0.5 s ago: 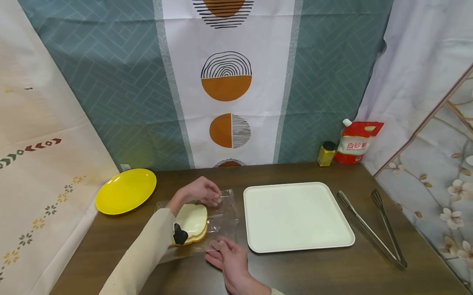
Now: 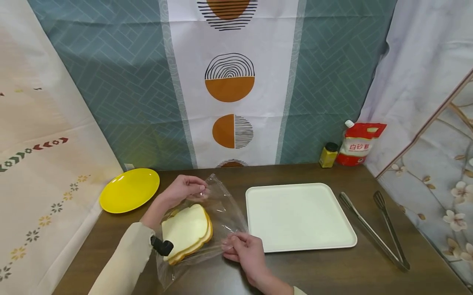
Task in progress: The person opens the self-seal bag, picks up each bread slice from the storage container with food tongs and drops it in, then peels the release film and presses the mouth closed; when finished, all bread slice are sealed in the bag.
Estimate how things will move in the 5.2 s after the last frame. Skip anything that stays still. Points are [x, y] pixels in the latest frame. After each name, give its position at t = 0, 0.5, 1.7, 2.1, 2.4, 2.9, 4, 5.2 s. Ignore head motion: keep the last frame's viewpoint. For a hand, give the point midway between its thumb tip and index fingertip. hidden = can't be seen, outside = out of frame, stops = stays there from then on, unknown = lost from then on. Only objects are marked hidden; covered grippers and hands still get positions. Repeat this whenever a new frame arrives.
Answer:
clear self-seal bag with bread slices: [197, 229] [199, 231] [238, 217] [247, 243] [251, 259] [252, 266] [252, 278] [254, 278]
left hand: [204, 189] [181, 188] [195, 193] [198, 223] [202, 234] [209, 233] [219, 236] [226, 240]
right hand: [226, 237] [238, 222] [280, 181] [288, 208] [295, 220] [295, 218] [214, 231] [228, 229]

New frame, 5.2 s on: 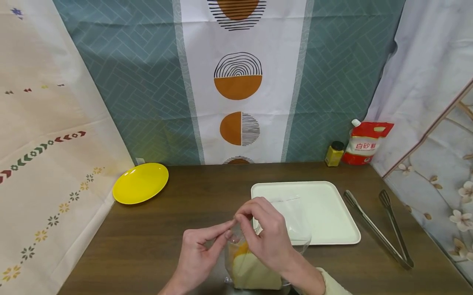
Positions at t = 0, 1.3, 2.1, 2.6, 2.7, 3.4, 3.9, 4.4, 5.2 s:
clear self-seal bag with bread slices: [258, 254] [259, 249] [258, 248] [257, 247] [255, 247] stops
thin clear release film strip: [266, 206] [254, 211] [304, 191] [350, 183] [365, 186] [357, 233] [353, 247] [350, 251] [351, 251]
left hand: [232, 229] [223, 226] [218, 222] stops
right hand: [234, 217] [277, 189] [343, 170] [402, 165] [413, 168] [391, 210] [382, 227] [380, 231] [289, 203]

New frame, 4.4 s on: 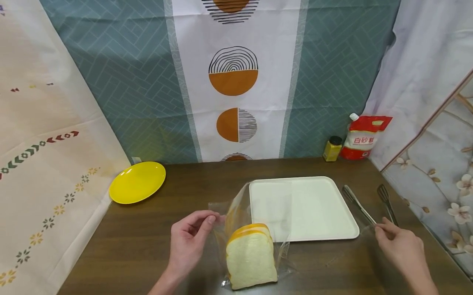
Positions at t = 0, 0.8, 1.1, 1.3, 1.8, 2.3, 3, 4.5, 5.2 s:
left hand: [214, 218] [212, 220] [205, 217] [206, 215] [210, 212] [208, 210] [207, 212] [204, 217] [204, 217]
right hand: [378, 227] [286, 200] [287, 202] [290, 205] [291, 203] [292, 201] [295, 206] [299, 212] [297, 214]

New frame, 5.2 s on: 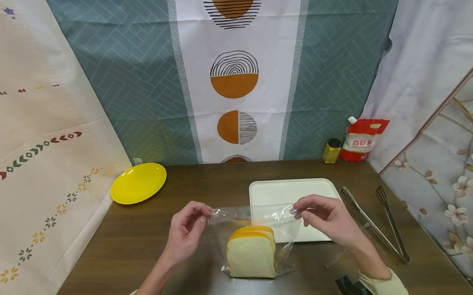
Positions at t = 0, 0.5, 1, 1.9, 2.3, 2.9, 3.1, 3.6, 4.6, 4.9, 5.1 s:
left hand: [206, 216] [210, 217] [208, 215] [209, 216] [214, 222] [215, 221] [220, 225] [218, 230] [214, 228] [209, 226] [207, 225]
right hand: [297, 213] [295, 213] [294, 212] [295, 212] [295, 211] [289, 202] [262, 210] [220, 235] [253, 227] [267, 224] [274, 225]

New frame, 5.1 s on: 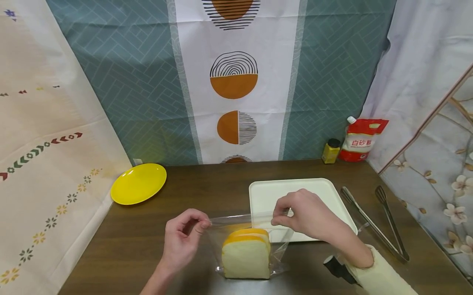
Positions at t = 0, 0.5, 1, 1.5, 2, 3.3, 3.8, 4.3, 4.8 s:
clear self-seal bag with bread slices: [247, 244] [245, 245] [245, 243] [247, 242] [245, 238] [201, 235] [201, 229] [208, 213] [212, 212]
left hand: [207, 224] [203, 222] [202, 221] [207, 222] [203, 226] [156, 212] [160, 198] [177, 178] [185, 181]
right hand: [273, 224] [286, 225] [285, 222] [285, 219] [288, 218] [236, 202] [232, 194] [234, 175] [237, 176]

